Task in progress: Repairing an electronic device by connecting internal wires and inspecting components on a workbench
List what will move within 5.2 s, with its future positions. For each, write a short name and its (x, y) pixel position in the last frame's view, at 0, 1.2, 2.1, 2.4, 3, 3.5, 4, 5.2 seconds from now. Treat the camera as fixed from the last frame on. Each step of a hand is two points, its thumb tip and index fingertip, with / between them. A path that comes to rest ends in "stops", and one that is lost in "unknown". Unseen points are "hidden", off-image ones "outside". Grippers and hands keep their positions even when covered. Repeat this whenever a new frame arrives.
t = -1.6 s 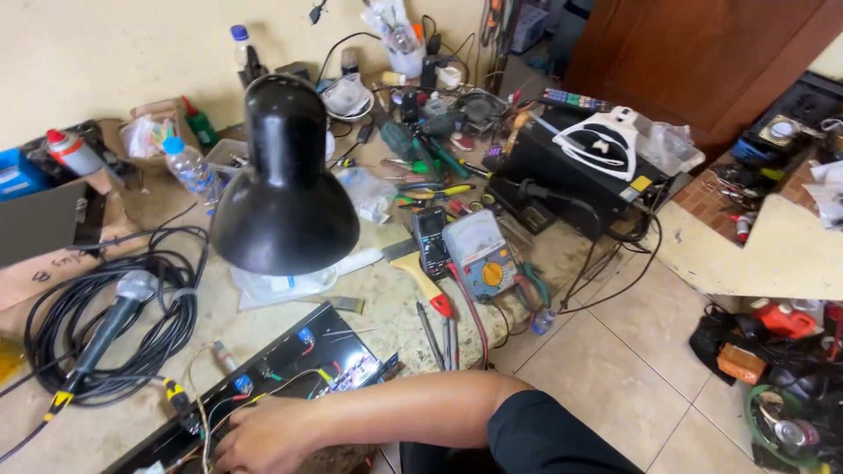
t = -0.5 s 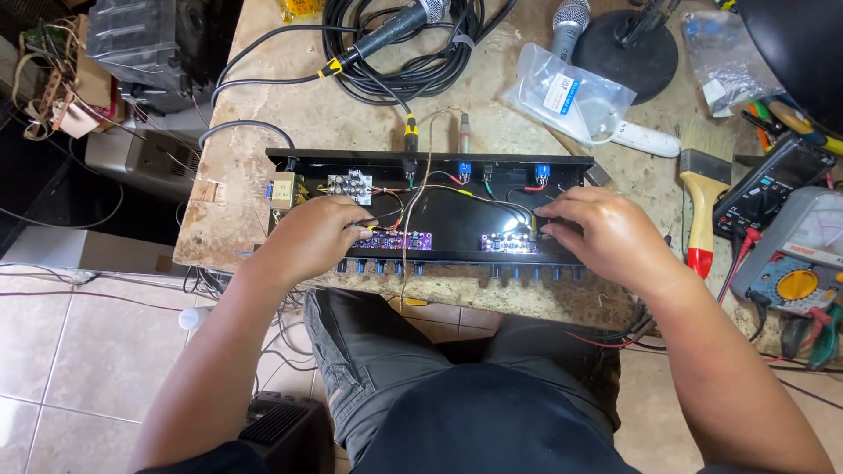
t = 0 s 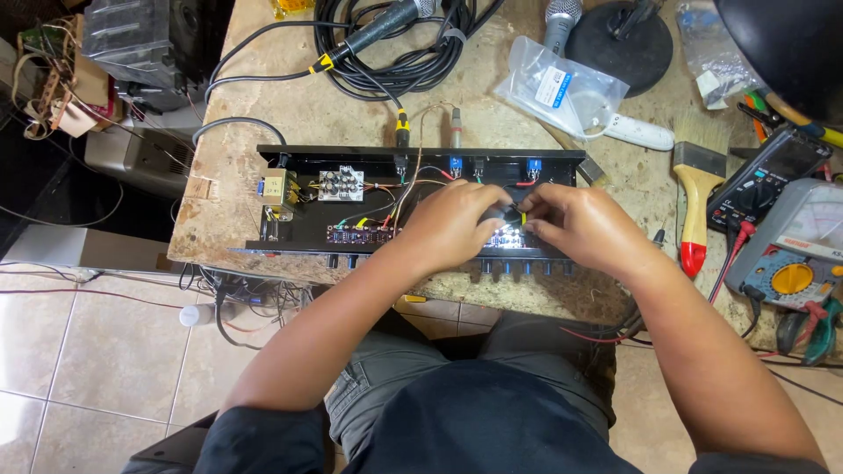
thin wire with yellow sleeves: (516, 211) (514, 197) (514, 212) (514, 213) (514, 219) (458, 184) stops
left hand: (496, 224)/(505, 206) (502, 227)/(509, 225) (503, 227)/(510, 219) (502, 228)/(506, 219) (504, 240)/(507, 226) (502, 239)/(507, 229) (501, 240)/(506, 231) (492, 221)/(495, 209)

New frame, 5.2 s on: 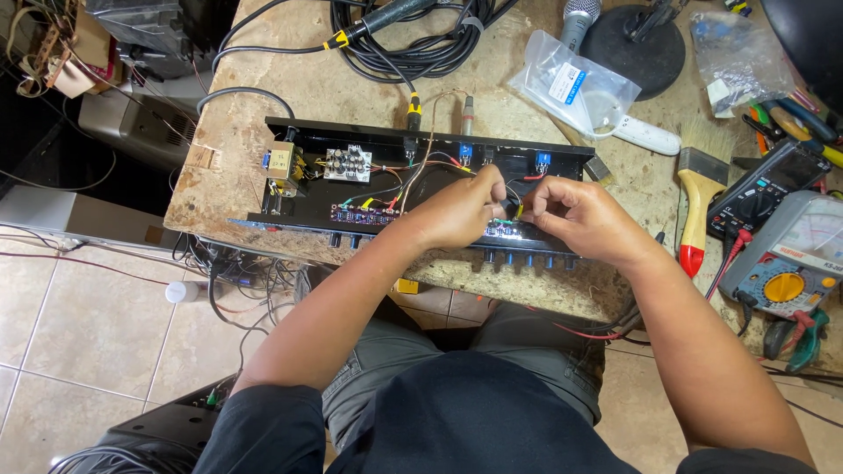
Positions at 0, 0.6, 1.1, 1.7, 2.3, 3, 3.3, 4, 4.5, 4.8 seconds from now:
thin wire with yellow sleeves: (466, 170) (463, 170) (462, 169) (462, 171) (462, 172) (460, 173) (458, 171) (465, 174) (458, 179) (451, 199)
left hand: (495, 210)/(499, 198) (495, 212)/(500, 199) (494, 211)/(499, 194) (496, 213)/(498, 194) (501, 215)/(502, 197) (501, 216)/(501, 201) (499, 215)/(498, 196) (452, 172)/(461, 163) (374, 173)/(387, 165) (382, 183)/(397, 179)
right hand: (522, 216)/(532, 213) (524, 216)/(538, 212) (522, 216)/(532, 213) (515, 219)/(509, 211) (529, 218)/(521, 202) (522, 226)/(521, 212) (522, 223)/(519, 211) (530, 187)/(532, 180) (500, 203)/(499, 196) (491, 206)/(479, 210)

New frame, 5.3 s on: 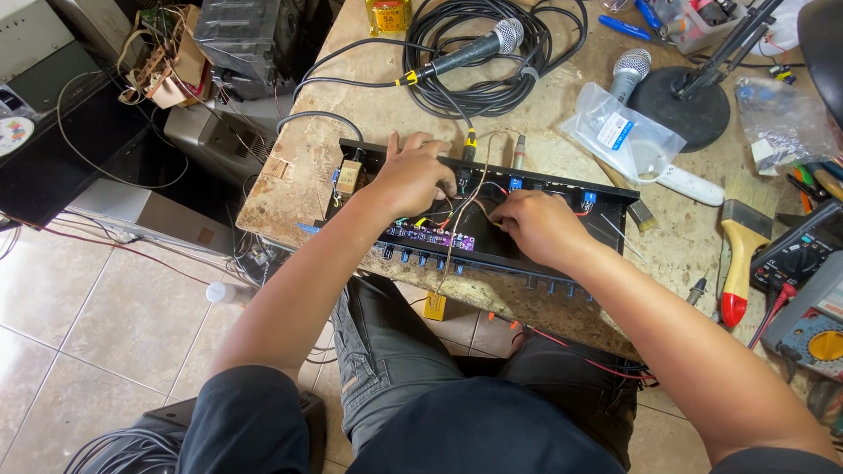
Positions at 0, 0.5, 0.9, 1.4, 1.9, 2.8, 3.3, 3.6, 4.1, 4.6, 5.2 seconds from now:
thin wire with yellow sleeves: (479, 207) (468, 213) (478, 211) (505, 221) (506, 219) (508, 218) (509, 208) (508, 211) (509, 206) (532, 226) (520, 243)
left hand: (442, 200)/(451, 197) (444, 201)/(452, 200) (443, 200)/(452, 200) (442, 198)/(449, 203) (456, 188)/(451, 198) (454, 190)/(451, 196) (455, 190)/(450, 198) (455, 190)/(452, 197) (456, 191)/(452, 196) (507, 226)/(520, 225) (508, 250)/(500, 248)
right hand: (504, 226)/(495, 219) (491, 226)/(481, 221) (503, 213)/(494, 214) (549, 215)/(541, 215) (574, 213)/(570, 208) (571, 256)/(564, 239) (560, 258)/(558, 245) (558, 258)/(557, 247) (563, 255)/(559, 244) (564, 254)/(560, 246) (567, 255)/(560, 238)

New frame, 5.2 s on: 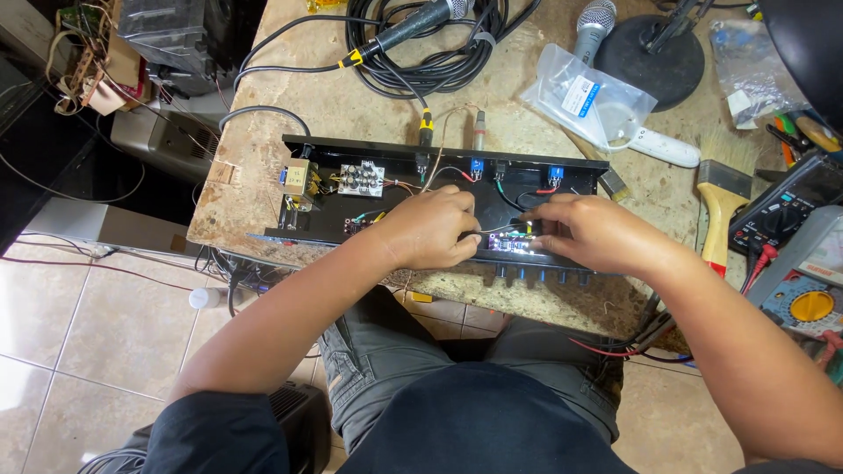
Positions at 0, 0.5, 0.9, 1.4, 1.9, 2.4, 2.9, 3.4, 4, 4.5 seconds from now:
thin wire with yellow sleeves: (487, 230) (485, 234) (476, 234) (459, 228) (460, 226) (461, 230) (482, 235) (471, 233) (488, 211) (510, 217)
left hand: (473, 242)/(466, 239) (476, 254)/(469, 238) (471, 243)/(480, 224) (488, 189)/(474, 202) (393, 179)/(398, 183) (398, 183)/(406, 192) (467, 237)/(473, 239) (459, 223)/(472, 219) (470, 200)/(472, 201) (492, 214)/(489, 218)
right hand: (535, 241)/(528, 222) (540, 241)/(533, 228) (542, 240)/(532, 226) (487, 237)/(478, 231) (479, 225)/(472, 219) (519, 214)/(507, 211) (535, 226)/(517, 221) (518, 221)/(511, 214) (535, 211)/(521, 209) (564, 205)/(555, 207)

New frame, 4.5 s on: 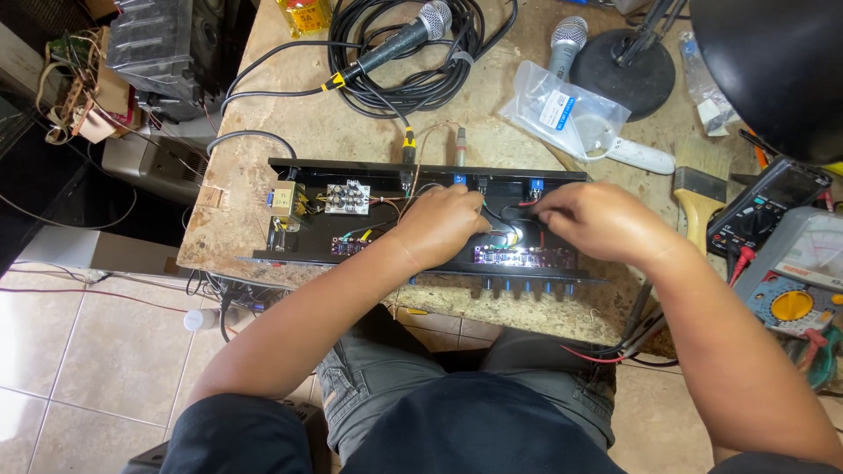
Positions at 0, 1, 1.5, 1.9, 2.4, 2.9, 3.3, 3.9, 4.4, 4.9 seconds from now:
thin wire with yellow sleeves: (493, 230) (474, 229) (474, 229) (474, 229) (442, 222) (444, 224) (445, 222) (430, 192) (422, 205) (415, 208)
white cable tie: hidden (578, 220) (559, 203) (556, 191) (439, 221) (442, 225) (440, 219) (426, 212) (423, 215) (421, 207)
left hand: (478, 227)/(475, 231) (502, 209)/(499, 209) (487, 186)/(489, 186) (353, 152)/(361, 151) (396, 220)/(404, 206) (399, 229)/(406, 204) (412, 221)/(414, 209) (406, 217)/(399, 192) (410, 222)/(402, 197) (416, 210)/(417, 196)
right hand: (546, 217)/(537, 218) (601, 244)/(602, 232) (589, 222)/(586, 216) (590, 216)/(581, 204) (472, 235)/(464, 229) (477, 235)/(469, 233) (475, 233)/(468, 228) (455, 223)/(448, 217) (447, 216)/(440, 213) (431, 212)/(428, 203)

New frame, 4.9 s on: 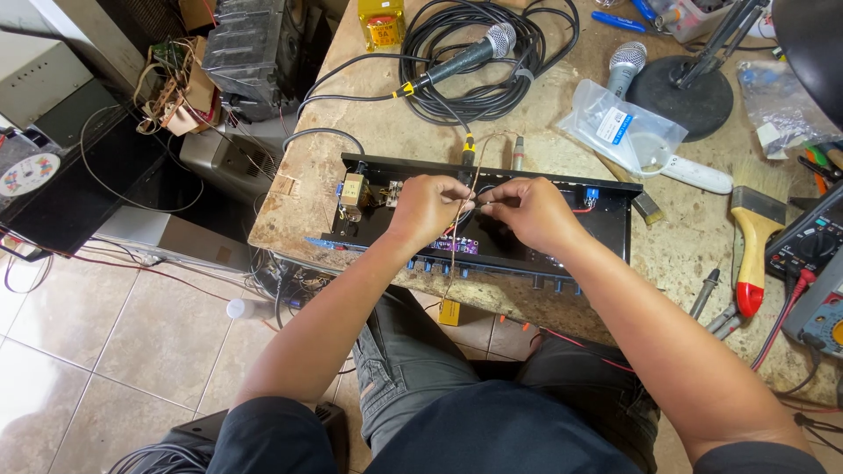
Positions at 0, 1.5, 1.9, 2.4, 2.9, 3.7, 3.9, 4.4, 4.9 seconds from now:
thin wire with yellow sleeves: (474, 201) (470, 203) (473, 201) (479, 198) (480, 198) (494, 208) (498, 210) (506, 216) (499, 209)
white cable tie: (476, 204) (475, 198) (479, 199) (481, 203) (481, 204) (489, 203) stops
left hand: (470, 207)/(472, 194) (472, 206)/(473, 194) (463, 203)/(464, 191) (471, 212)/(465, 200) (475, 210)/(471, 200) (485, 210)/(485, 206) (485, 210)/(483, 210) (478, 210)/(475, 208) (478, 209)/(479, 204)
right hand: (486, 209)/(483, 201) (485, 209)/(481, 196) (490, 200)/(497, 189) (494, 200)/(515, 194) (498, 200)/(517, 198) (499, 201)/(521, 201) (499, 200)/(523, 199) (542, 190)/(564, 190) (495, 204)/(500, 200)

